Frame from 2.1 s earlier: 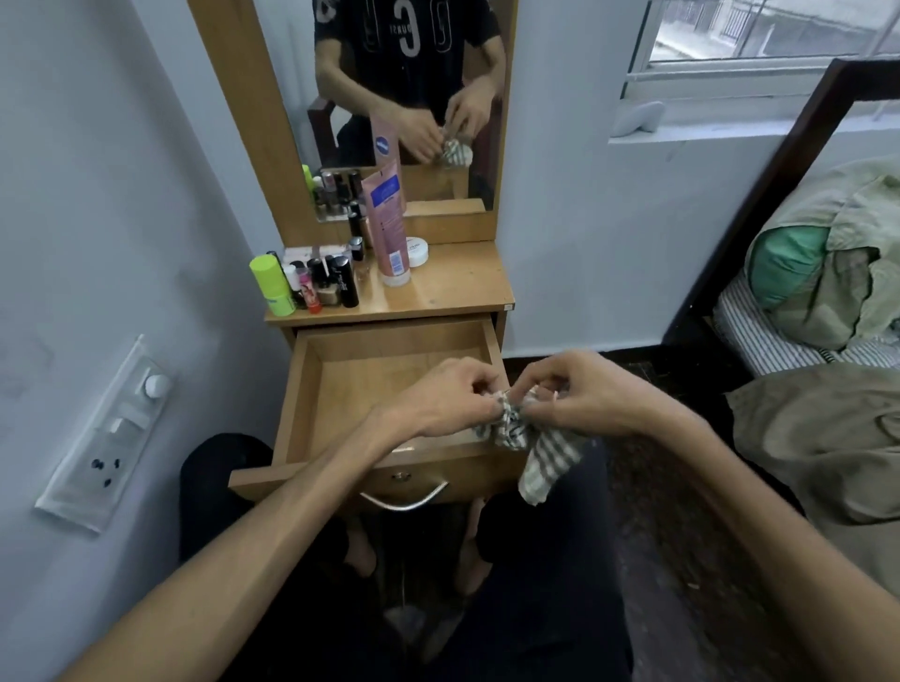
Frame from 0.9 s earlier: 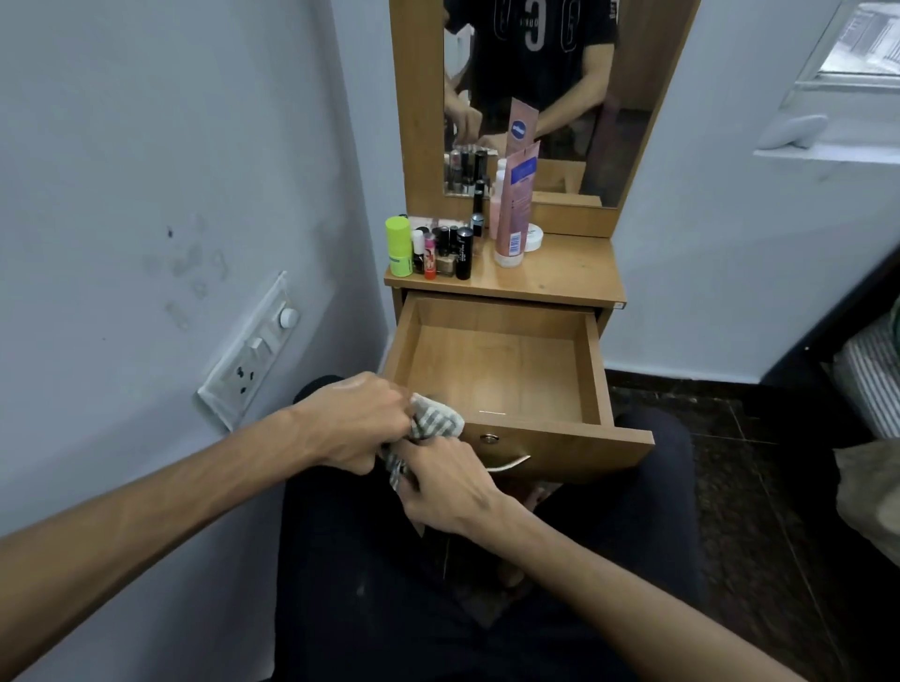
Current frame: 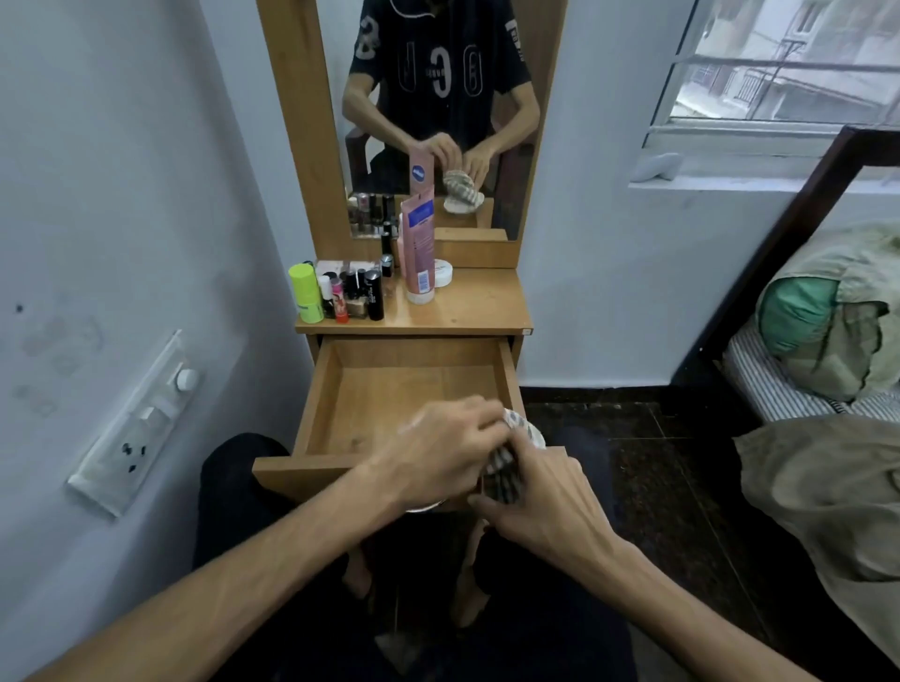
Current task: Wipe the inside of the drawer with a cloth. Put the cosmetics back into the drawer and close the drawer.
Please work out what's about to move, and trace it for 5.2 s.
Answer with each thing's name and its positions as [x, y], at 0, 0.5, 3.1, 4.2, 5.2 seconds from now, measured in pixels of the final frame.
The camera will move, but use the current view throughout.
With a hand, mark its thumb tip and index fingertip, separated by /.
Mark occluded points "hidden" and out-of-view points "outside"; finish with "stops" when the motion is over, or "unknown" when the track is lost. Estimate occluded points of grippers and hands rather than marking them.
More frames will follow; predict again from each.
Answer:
green checked cloth: [508, 457] [509, 290] [479, 251] stops
pink lotion tube: [419, 247] [419, 247] hidden hidden [346, 378]
small pink bottle with white cap: [405, 243] [405, 243] [405, 243] [405, 243] [432, 309]
left hand: [485, 446]/[497, 438] [501, 247]/[508, 239] unknown
right hand: [472, 494]/[490, 442] [512, 287]/[512, 285] unknown

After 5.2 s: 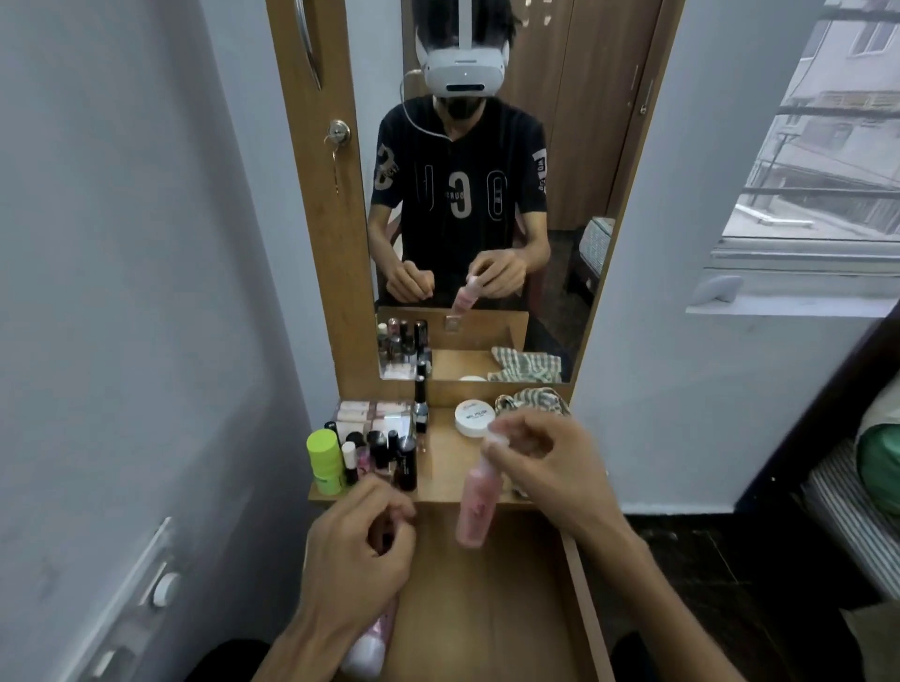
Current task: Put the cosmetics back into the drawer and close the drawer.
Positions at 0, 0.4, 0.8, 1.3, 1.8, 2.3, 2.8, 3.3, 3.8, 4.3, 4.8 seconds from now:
pink lotion tube: [373, 640] [381, 576] [378, 566] [363, 598] stops
small pink bottle with white cap: [480, 495] [417, 602] [407, 611] [401, 616] stops
clear case of press-on nails: [374, 419] [374, 419] [374, 419] [374, 419] [373, 420] [329, 419] [237, 364] [259, 560] [383, 569] [480, 571] [452, 564]
lime green bottle: [326, 461] [326, 461] [326, 461] [326, 461] [326, 461] [326, 461] [309, 485] hidden hidden hidden hidden
left hand: [403, 522]/[410, 521] [393, 613]/[392, 597] [385, 622]/[376, 623] [375, 524]/[377, 527] [360, 407]/[339, 429] [313, 412]/[302, 418] [207, 346]/[199, 347] [227, 564]/[227, 554] [354, 560]/[355, 552] [450, 590]/[453, 550] [269, 542]/[290, 540]
right hand: [490, 444]/[490, 430] [433, 548]/[432, 544] [413, 576]/[413, 570] [458, 468]/[451, 468] [432, 394]/[423, 394] [435, 390]/[424, 388] [415, 371]/[409, 369] [368, 578]/[371, 542] [418, 556]/[408, 537] [513, 577]/[507, 563] [484, 556]/[494, 537]

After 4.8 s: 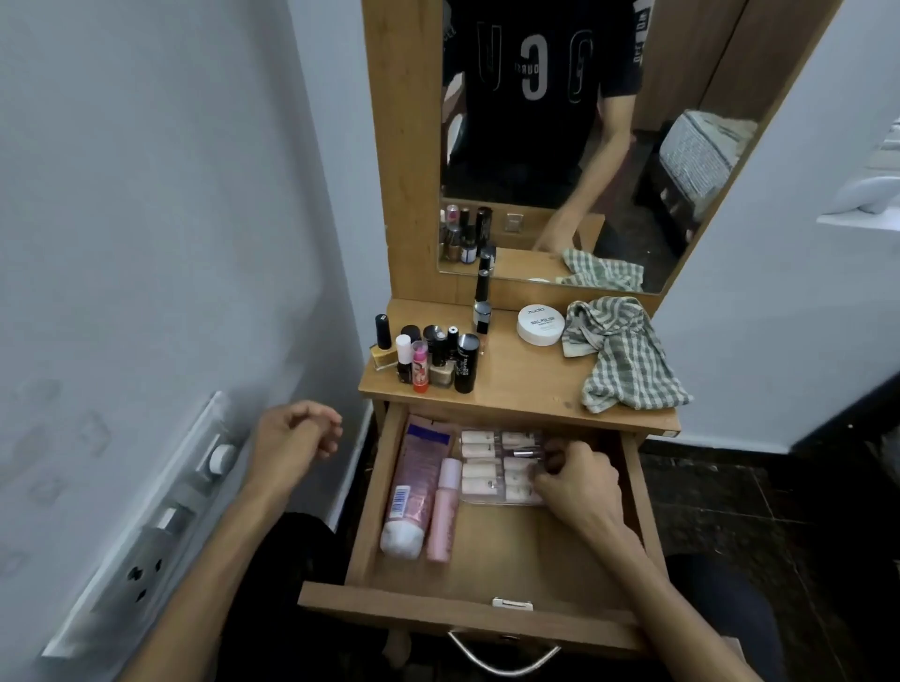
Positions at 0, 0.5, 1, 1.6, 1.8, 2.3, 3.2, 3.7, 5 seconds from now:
pink lip balm tube: [420, 366] [420, 366] [419, 356] [508, 454] [542, 474] [571, 447] hidden hidden hidden
black cosmetic tube: [465, 363] [465, 363] [465, 360] [592, 465] [601, 469] [611, 450] [609, 446] [619, 452] hidden
dark nail polish with white cap: [404, 357] [404, 357] [404, 357] [404, 357] [404, 357] [404, 357] [404, 357] [403, 351] [576, 467]
beige nail polish with black cap: [442, 363] [442, 363] [442, 363] [442, 363] [442, 363] [442, 363] [442, 363] [438, 359] [612, 470]
left hand: [318, 426]/[340, 426] [329, 381]/[337, 381] [424, 363]/[413, 342] [518, 462]/[522, 442] [557, 481]/[560, 466] [581, 444]/[589, 427] [574, 441]/[580, 433] [411, 345]/[401, 329] [593, 465]/[600, 456]
right hand: [535, 465]/[546, 449] [526, 433]/[525, 428] [453, 357]/[460, 329] [584, 455]/[591, 426] [593, 466]/[595, 435] [608, 460]/[605, 447] [619, 462]/[617, 444] [453, 344]/[462, 315] [608, 468]/[624, 472]

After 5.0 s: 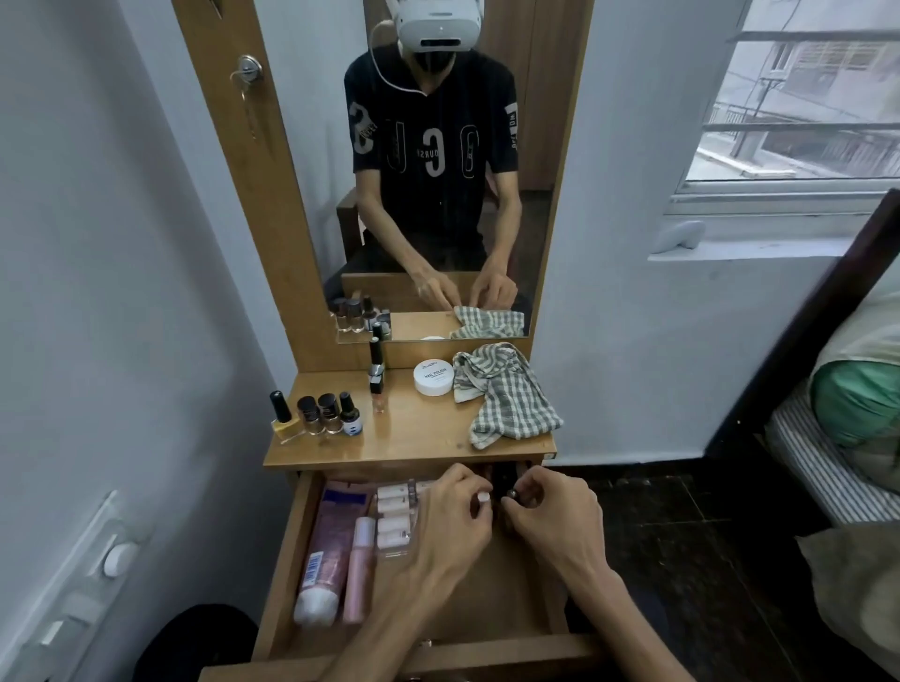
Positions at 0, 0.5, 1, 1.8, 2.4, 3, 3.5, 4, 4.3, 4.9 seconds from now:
yellow nail polish with black cap: [284, 419] [284, 419] [284, 414] [332, 468] [492, 522] [489, 536] hidden hidden hidden hidden
dark nail polish with white and blue label: [350, 416] [350, 416] [350, 416] [417, 459] [513, 522] hidden hidden hidden hidden hidden
glass nail polish with wide black cap: [311, 416] [311, 416] [311, 416] [311, 416] [311, 416] [311, 416] [305, 412] [406, 487] [481, 550] [498, 551]
glass nail polish with wide black cap: [330, 413] [330, 413] [330, 413] [330, 413] [330, 413] [330, 413] [328, 409] [432, 472] [506, 541] [516, 547]
left hand: [487, 496]/[493, 487] [498, 497]/[498, 488] [300, 412]/[284, 389] [342, 469]/[333, 460] [500, 520]/[496, 511] [407, 460]/[404, 462] [312, 422]/[311, 396] [417, 505]/[410, 478] [487, 564]/[480, 541] [498, 556]/[507, 533]
right hand: [500, 496]/[515, 497] [505, 502]/[526, 497] [364, 405]/[361, 380] [416, 441]/[414, 431] [510, 518]/[505, 507] [449, 454]/[443, 449] [329, 415]/[329, 402] [426, 481]/[422, 460] [499, 548]/[491, 529] [520, 549]/[499, 534]

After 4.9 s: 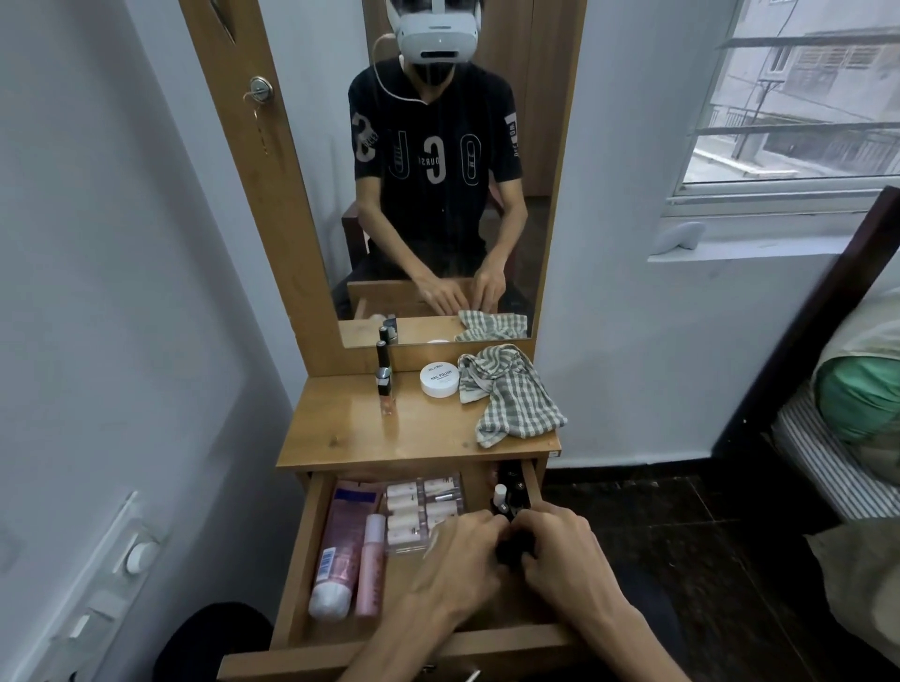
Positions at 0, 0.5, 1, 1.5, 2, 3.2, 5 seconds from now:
peach nail polish with black cap: [385, 399] [385, 399] [385, 392] [426, 411] [517, 554] hidden hidden
grey nail polish with black cap: [384, 378] [384, 378] [376, 378] [387, 412] [485, 553] hidden hidden
left hand: [505, 554]/[513, 531] [409, 427]/[412, 415] [364, 393]/[387, 365] [397, 419]/[392, 411] [498, 561]/[488, 544] [409, 407]/[408, 397] unknown
right hand: [527, 545]/[505, 532] [450, 451]/[446, 442] [373, 385]/[393, 381] [415, 414]/[418, 407] [509, 557]/[500, 540] [483, 467]/[479, 459] unknown

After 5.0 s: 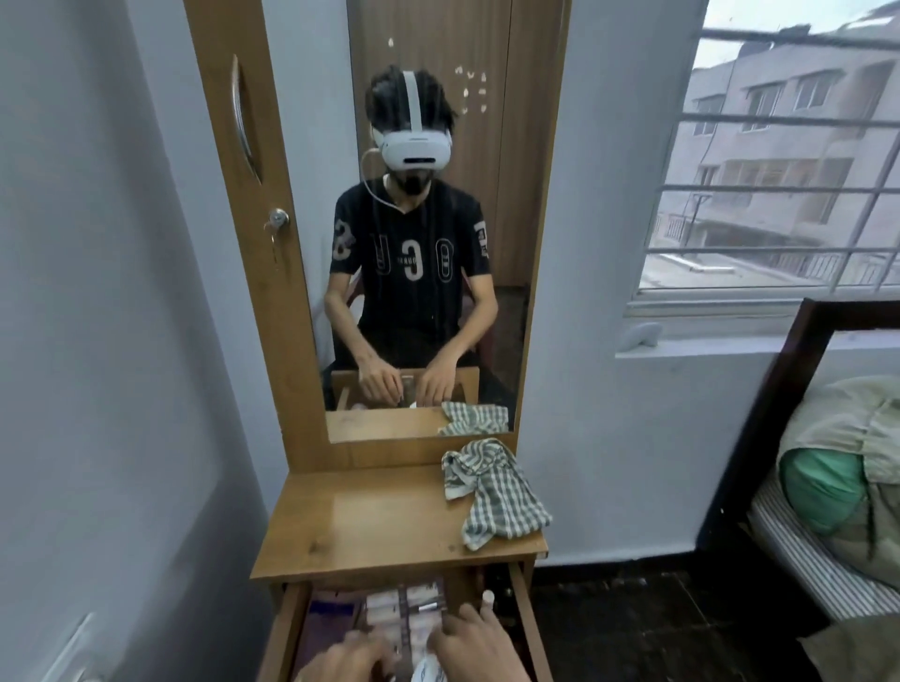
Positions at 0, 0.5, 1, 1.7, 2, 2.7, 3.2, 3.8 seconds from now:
wooden drawer: [405, 644] [405, 644] [405, 644] outside outside [398, 665] [400, 601] [401, 579]

